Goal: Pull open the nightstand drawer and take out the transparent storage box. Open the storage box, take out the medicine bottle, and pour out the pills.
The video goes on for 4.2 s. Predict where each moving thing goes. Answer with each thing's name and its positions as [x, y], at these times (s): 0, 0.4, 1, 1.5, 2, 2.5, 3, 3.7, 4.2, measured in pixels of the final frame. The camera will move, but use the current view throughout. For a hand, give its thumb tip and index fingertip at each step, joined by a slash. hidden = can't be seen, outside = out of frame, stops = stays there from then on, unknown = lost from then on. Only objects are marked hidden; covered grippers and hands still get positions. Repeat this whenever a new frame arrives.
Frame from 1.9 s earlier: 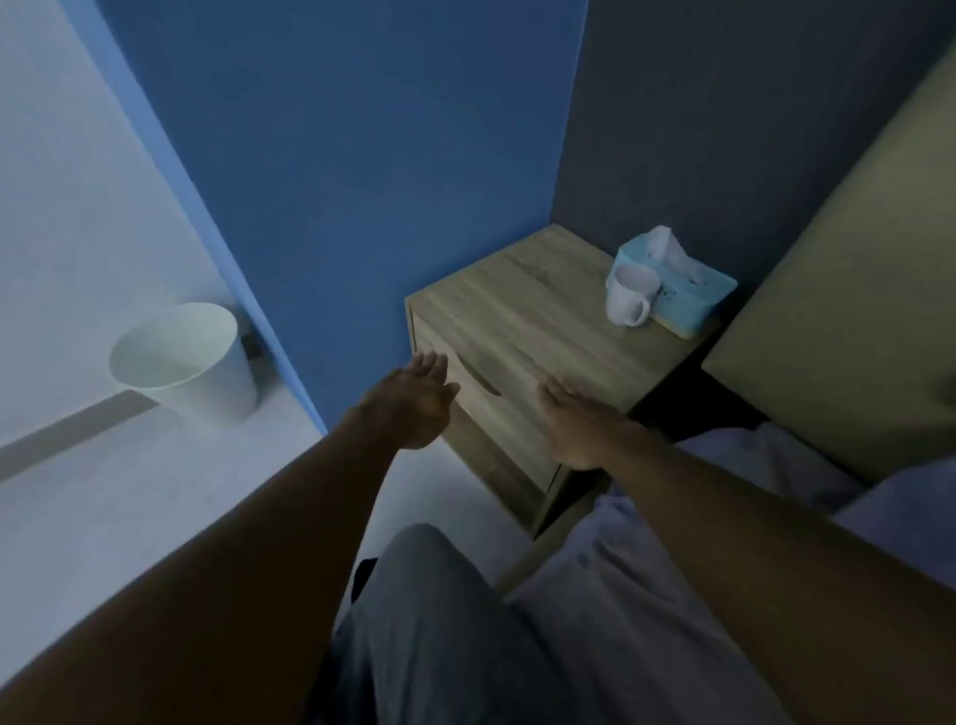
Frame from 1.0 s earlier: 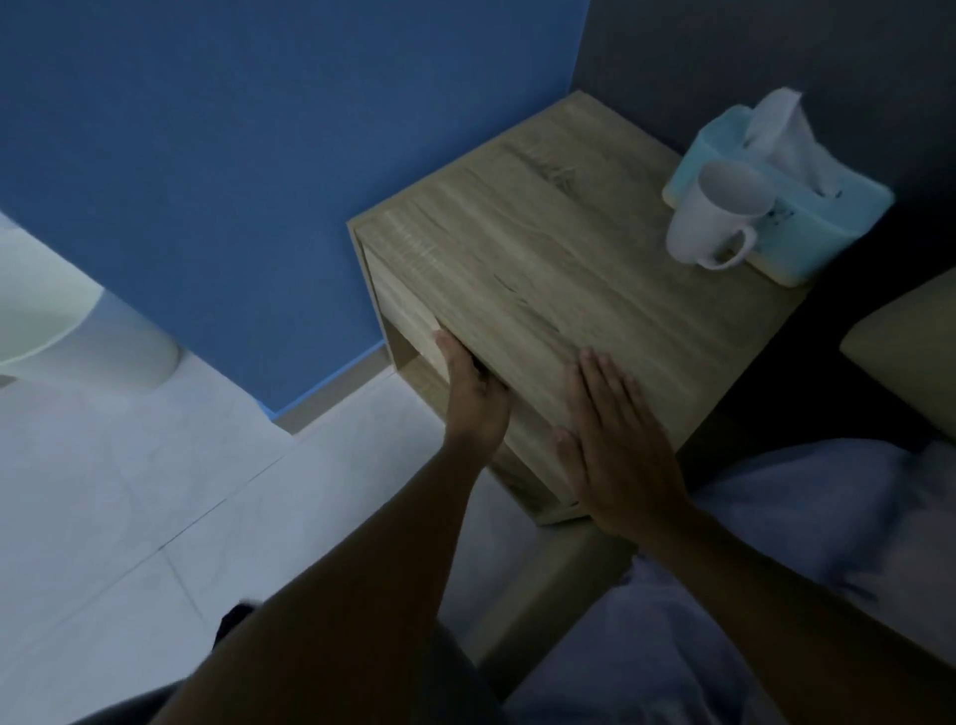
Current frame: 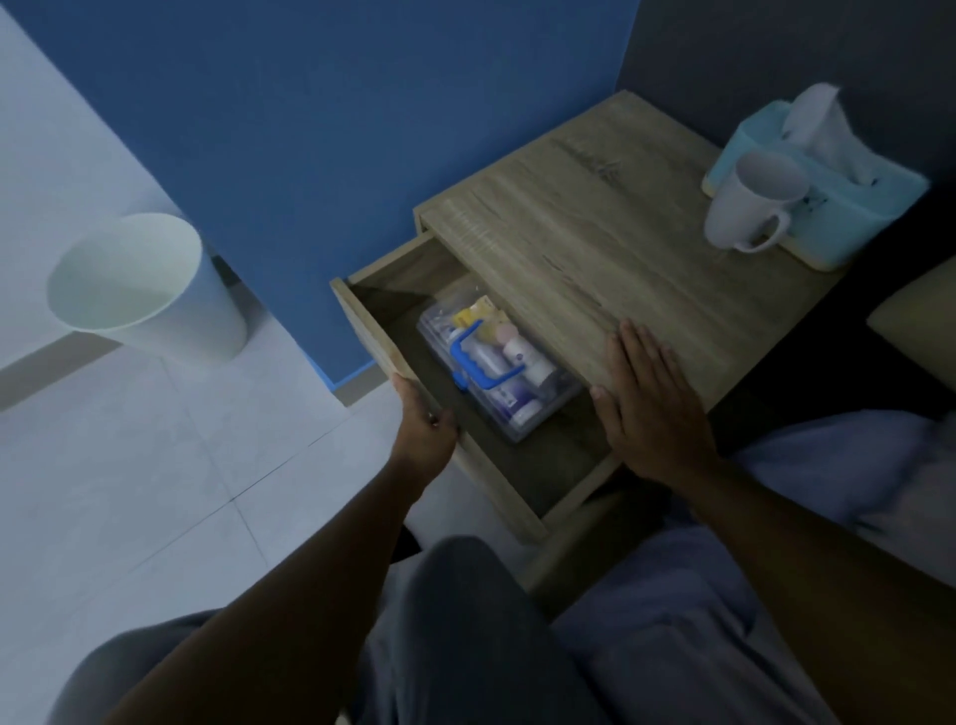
wooden nightstand drawer: [456, 398] [435, 417] [469, 409] stops
transparent storage box with blue handle: [497, 363] [497, 363] [497, 363] [462, 380] [455, 368] [450, 222] [495, 178] [487, 172] [483, 171]
round pink jar cap: [506, 333] [506, 333] [506, 333] [506, 333] [437, 333] [443, 174] [495, 141] [509, 153] [509, 153]
left hand: [461, 407]/[402, 364] [427, 431]/[374, 384] [411, 395]/[383, 328] [431, 344]/[414, 307] [429, 328]/[414, 313] [396, 159]/[361, 155] [448, 121]/[421, 107] [455, 183]/[449, 193] [450, 186]/[449, 201]
right hand: [602, 387]/[620, 337] [600, 387]/[617, 339] [529, 411]/[539, 360] [519, 412]/[548, 413] [510, 403]/[508, 416] [521, 260]/[522, 282] [557, 194]/[551, 227] [509, 202]/[584, 157] [510, 213]/[588, 157]

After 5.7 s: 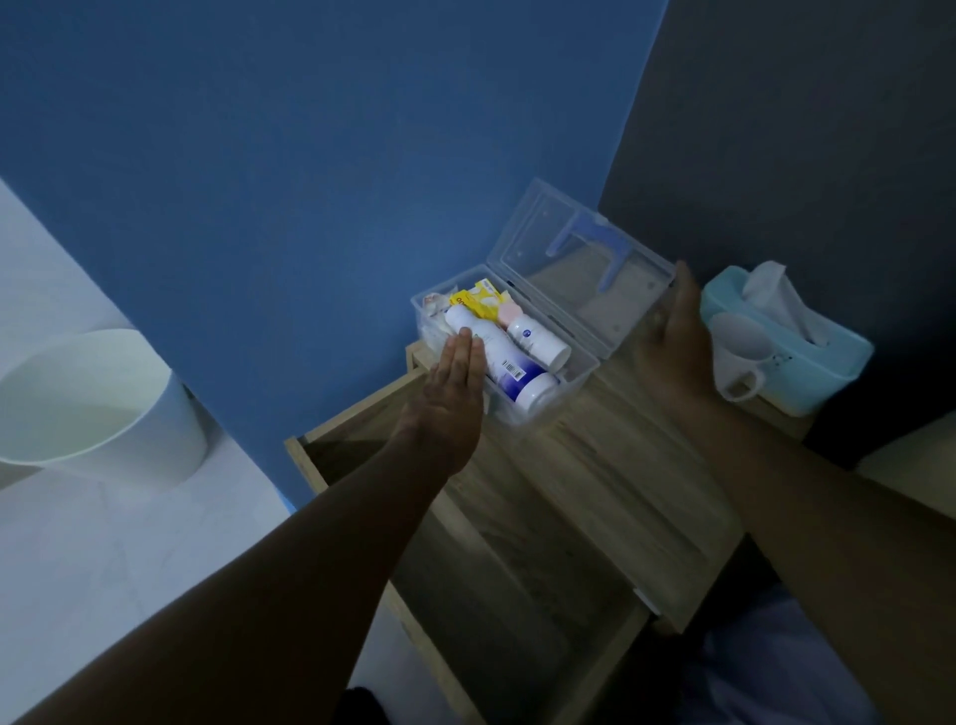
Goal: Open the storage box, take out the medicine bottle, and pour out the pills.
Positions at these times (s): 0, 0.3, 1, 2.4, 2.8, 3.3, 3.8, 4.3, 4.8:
small clear pill jar: hidden hidden hidden [641, 379] [664, 386] [645, 414] [641, 438] [613, 450] [600, 466]
round pink jar cap: [509, 312] [509, 312] hidden [670, 365] [701, 373] [672, 402] [710, 386] [676, 478] [647, 505]
left hand: [467, 402]/[476, 334] [465, 394]/[473, 328] [474, 392]/[477, 334] [635, 367]/[666, 376] [651, 372]/[692, 391] [640, 393]/[682, 425] [633, 442]/[653, 415] [634, 462]/[622, 436] [610, 471]/[605, 431]
right hand: [648, 305]/[677, 266] [616, 368]/[638, 341] [500, 315]/[515, 304] [680, 374]/[657, 334] [680, 388]/[681, 338] [670, 413]/[682, 411] [708, 403]/[689, 355] [669, 489]/[690, 496] [640, 518]/[649, 485]

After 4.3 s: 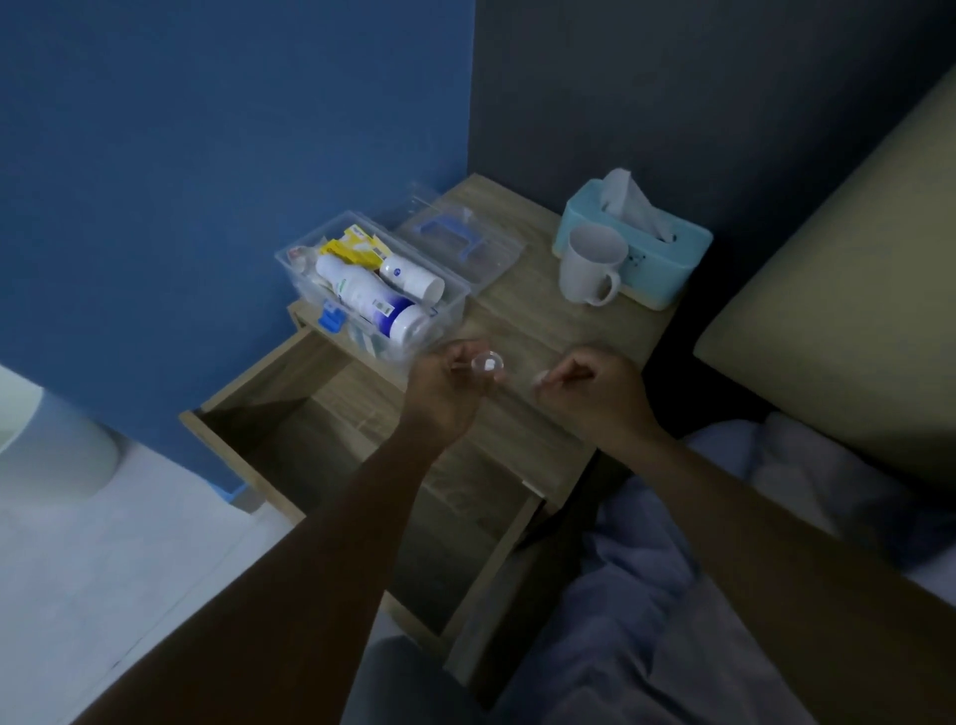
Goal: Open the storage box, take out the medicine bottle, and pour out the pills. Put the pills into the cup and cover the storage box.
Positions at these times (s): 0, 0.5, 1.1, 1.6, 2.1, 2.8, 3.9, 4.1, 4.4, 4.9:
round pink jar cap: [544, 378] [532, 409] stops
white mug: [592, 265] [592, 265] [592, 265] [592, 265] [585, 261] [562, 268] [528, 333] [521, 327] stops
left hand: [500, 370]/[490, 350] [488, 384]/[482, 350] [467, 418]/[455, 383] [466, 417]/[457, 377] [449, 449]/[441, 409] [467, 421]/[457, 380] [454, 427]/[454, 376] [403, 413]/[413, 382] [327, 353]/[312, 280] [347, 358]/[330, 277]
right hand: [535, 388]/[553, 391] [523, 421]/[529, 390] [554, 405]/[550, 386] [585, 295]/[593, 252] [572, 261]/[604, 238] [539, 288]/[575, 232] [499, 349]/[555, 269] [473, 293]/[508, 256] [446, 245]/[468, 244] [499, 198]/[470, 215]

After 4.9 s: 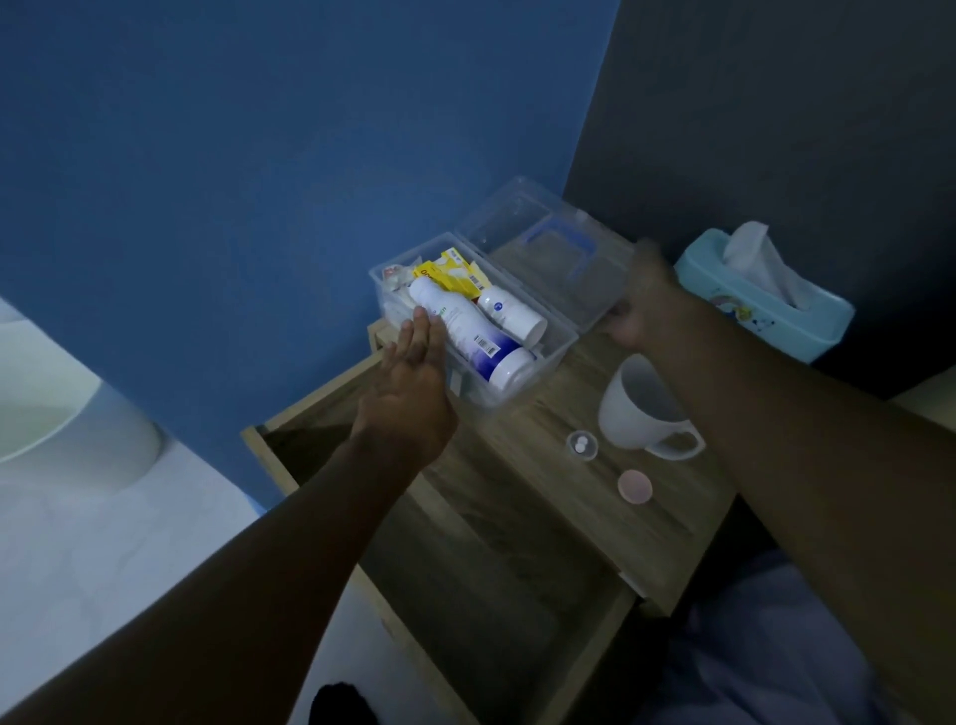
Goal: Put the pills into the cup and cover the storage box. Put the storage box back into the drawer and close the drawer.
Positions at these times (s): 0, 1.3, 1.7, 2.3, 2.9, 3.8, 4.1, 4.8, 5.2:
transparent storage box with blue handle: [472, 318] [460, 315] [462, 311] [464, 310] [466, 314] [443, 466] [447, 521] [443, 520] [437, 531]
left hand: [435, 399]/[432, 308] [416, 366]/[403, 343] [420, 346]/[403, 336] [445, 390]/[417, 329] [403, 252]/[372, 249] [369, 394]/[326, 392] [384, 468]/[352, 448] [392, 494]/[375, 462] [359, 510]/[350, 446]
right hand: [627, 244]/[586, 257] [455, 347]/[451, 281] [457, 344]/[468, 278] [477, 336]/[466, 275] [524, 326]/[585, 290] [514, 498]/[544, 485] [510, 566]/[542, 537] [487, 563]/[519, 543] [516, 571]/[509, 546]

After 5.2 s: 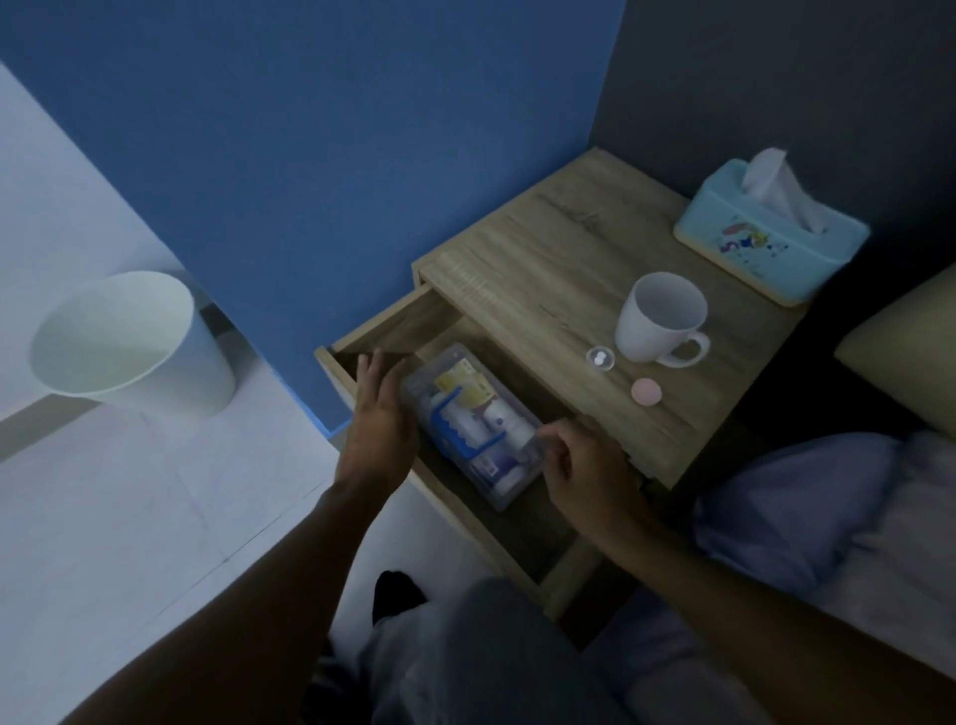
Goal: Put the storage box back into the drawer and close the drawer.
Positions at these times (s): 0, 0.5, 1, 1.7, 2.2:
wooden nightstand drawer: [471, 456] [456, 455] [477, 427] [511, 388] [520, 386]
left hand: [415, 406]/[405, 356] [439, 463]/[397, 419] [477, 426]/[436, 388] [532, 378]/[483, 348] [511, 411]/[495, 372]
right hand: [542, 451]/[537, 434] [640, 475]/[601, 416] [625, 456]/[598, 403] [623, 447]/[597, 405] [621, 462]/[597, 401]

